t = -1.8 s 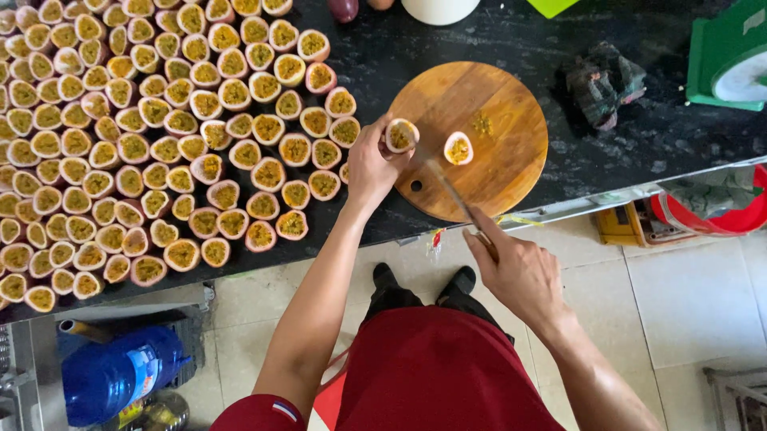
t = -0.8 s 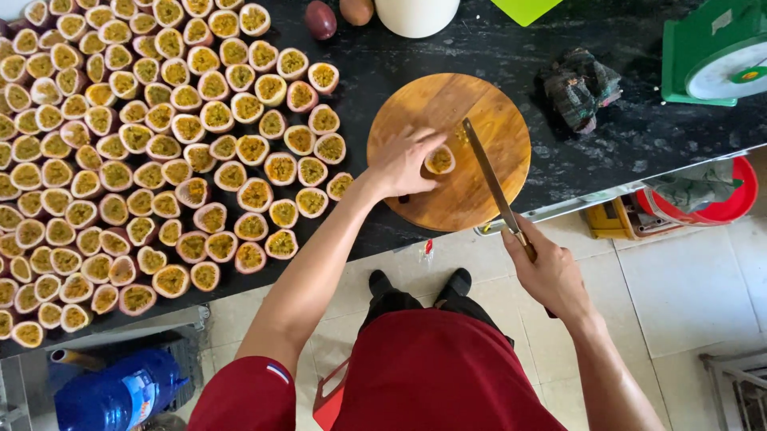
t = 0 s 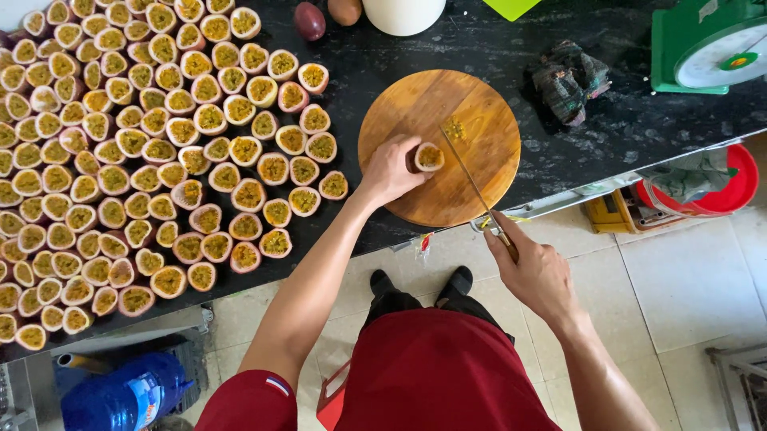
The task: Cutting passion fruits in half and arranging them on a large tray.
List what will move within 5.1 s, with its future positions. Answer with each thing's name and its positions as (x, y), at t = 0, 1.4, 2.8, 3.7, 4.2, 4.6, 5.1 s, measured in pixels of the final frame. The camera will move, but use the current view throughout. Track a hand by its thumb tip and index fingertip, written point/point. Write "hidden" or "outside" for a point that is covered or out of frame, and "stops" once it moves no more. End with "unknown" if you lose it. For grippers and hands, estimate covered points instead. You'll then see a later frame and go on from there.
cleaver with wooden handle: (485, 206) (503, 205) (537, 97) outside outside outside outside
round wooden cutting board: (440, 147) (440, 147) (438, 165) outside outside outside outside
passion fruit half: (428, 157) (339, 105) (363, 103) stops
left hand: (428, 176)/(421, 143) (351, 118)/(326, 96) (374, 206)/(371, 186) outside outside outside outside
right hand: (489, 239)/(495, 214) (513, 226)/(507, 225) (561, 127)/(538, 139) outside/(493, 3) outside outside/(529, 12) outside

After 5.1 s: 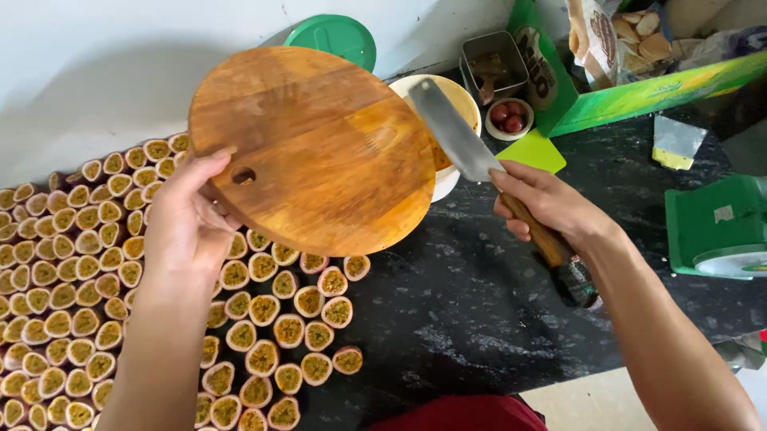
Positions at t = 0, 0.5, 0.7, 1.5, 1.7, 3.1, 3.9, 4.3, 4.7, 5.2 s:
cleaver with wooden handle: (479, 165) (493, 183) (430, 195) (507, 185) (491, 188) (611, 254) (612, 246) (608, 256) (582, 269) (549, 310)
round wooden cutting board: (312, 151) (308, 146) (313, 145) (307, 144) (306, 136) (411, 238) (492, 305) (473, 305) stops
white plastic bucket: (443, 132) (443, 132) (443, 132) (443, 132) (443, 132) (443, 132) (443, 132) (404, 138) (422, 183) (422, 183)
whole purple passion fruit: (313, 180) (313, 180) (313, 180) (313, 180) (313, 180) (313, 180) (313, 180) (313, 180) (323, 176) (427, 277)
left hand: (218, 158)/(225, 132) (223, 153)/(230, 132) (230, 153)/(234, 126) (229, 159)/(233, 137) (236, 156)/(238, 135) (316, 268)/(319, 231) (408, 271)/(403, 297) (347, 148)/(359, 153) (323, 191)/(320, 149) (429, 252)/(417, 264)
right hand: (492, 173)/(485, 180) (524, 205)/(505, 207) (459, 211)/(438, 215) (527, 194)/(512, 194) (521, 215)/(507, 215) (646, 278)/(616, 284) (620, 267)/(603, 266) (615, 281)/(596, 277) (590, 303)/(578, 298) (543, 368)/(556, 325)

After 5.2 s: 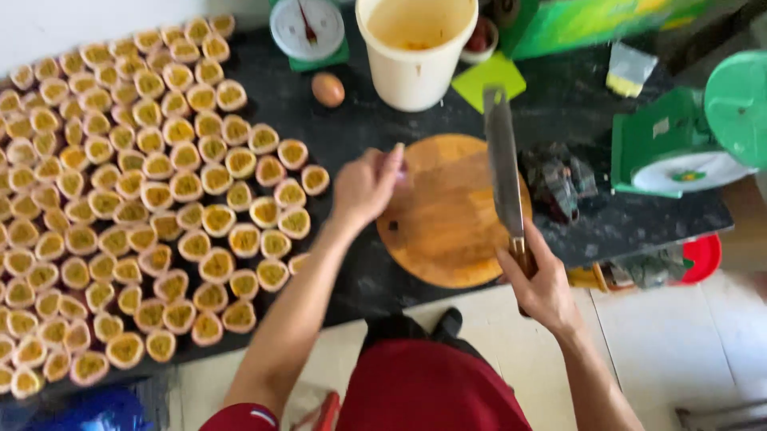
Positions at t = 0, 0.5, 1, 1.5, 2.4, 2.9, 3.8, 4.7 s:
cleaver with wooden handle: (511, 204) (473, 253) (469, 246) (454, 240) (452, 259) (463, 280) (479, 283) (460, 300)
whole purple passion fruit: (397, 175) (436, 224) (439, 213) (436, 211) (436, 206) hidden hidden hidden
passion fruit half: hidden hidden hidden hidden hidden (407, 220) (303, 225) (287, 225)
passion fruit half: hidden hidden hidden hidden hidden (455, 213) (455, 213) (322, 254)
left hand: (399, 152)/(389, 170) (430, 214)/(428, 211) (430, 201)/(426, 208) (434, 202)/(434, 219) (422, 192)/(418, 195) (387, 202)/(384, 198) (322, 229)/(287, 209) (336, 258)/(316, 227)
right hand: (502, 254)/(517, 218) (483, 283)/(482, 261) (474, 275)/(476, 256) (461, 271)/(464, 251) (458, 286)/(461, 267) (472, 308)/(473, 291) (483, 309)/(487, 287) (475, 323)/(467, 317)

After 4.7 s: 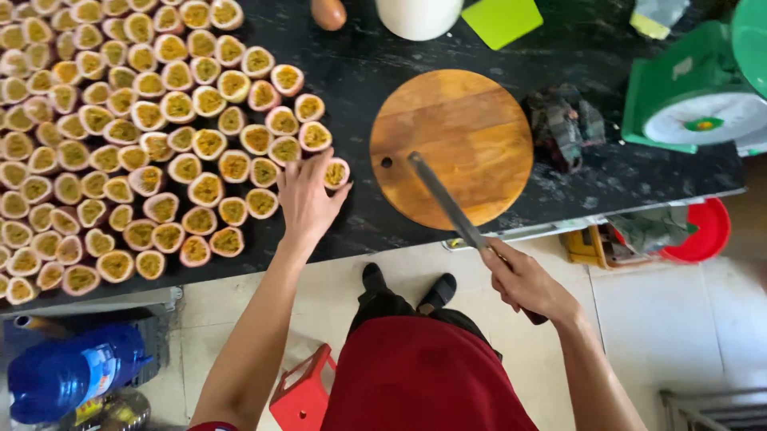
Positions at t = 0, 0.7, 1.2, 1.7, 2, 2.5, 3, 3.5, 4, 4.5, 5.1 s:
cleaver with wooden handle: (470, 233) (489, 226) (448, 233) (479, 244) (504, 216) (436, 196) (434, 219) (428, 189) (424, 192) (447, 220) (470, 222)
whole orange-brown passion fruit: (328, 12) (336, 4) (344, 99) (397, 152) (418, 168) (414, 165) (417, 160) (418, 158) (418, 157) hidden hidden
passion fruit half: (334, 174) (312, 176) stops
passion fruit half: hidden hidden hidden hidden hidden hidden hidden hidden hidden (399, 161) (335, 83)
left hand: (348, 185)/(330, 149) (341, 26)/outside (320, 62)/(343, 93) (387, 135)/(387, 147) (413, 147)/(408, 156) (407, 146)/(403, 150) (403, 139)/(404, 151) (406, 141)/(404, 152) (407, 140)/(400, 146) (405, 177)/(392, 139) (345, 98)/(322, 71)
right hand: (483, 254)/(475, 252) (513, 250)/(503, 255) (464, 252)/(455, 243) (496, 264)/(487, 263) (511, 242)/(512, 233) (437, 228)/(443, 208) (433, 248)/(442, 227) (428, 219)/(437, 207) (426, 217)/(434, 207) (449, 244)/(455, 231) (471, 243)/(477, 235)

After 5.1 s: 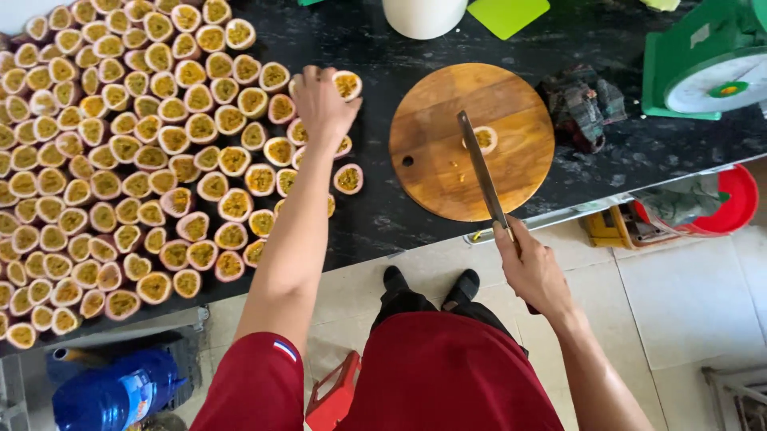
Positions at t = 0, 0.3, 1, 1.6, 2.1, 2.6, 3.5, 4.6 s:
cleaver with wooden handle: (495, 208) (530, 208) (525, 213) (531, 210) (535, 204) (554, 186) (605, 103) outside
round wooden cutting board: (472, 141) (472, 141) (472, 141) (472, 141) (472, 141) (472, 141) (500, 156) outside
passion fruit half: (482, 140) (482, 140) (478, 151) (489, 145) (396, 124) (367, 116) stops
left hand: (357, 99)/(333, 74) (428, 114)/(407, 83) (474, 161)/(462, 125) (481, 161)/(471, 125) (410, 141)/(391, 119) (411, 153)/(379, 135) (386, 182)/(377, 158) outside
right hand: (498, 229)/(502, 221) (530, 230)/(530, 222) (534, 234)/(522, 231) (542, 229)/(530, 229) (543, 224)/(531, 223) (555, 212)/(546, 205) (624, 128)/(595, 140) outside/(504, 18)

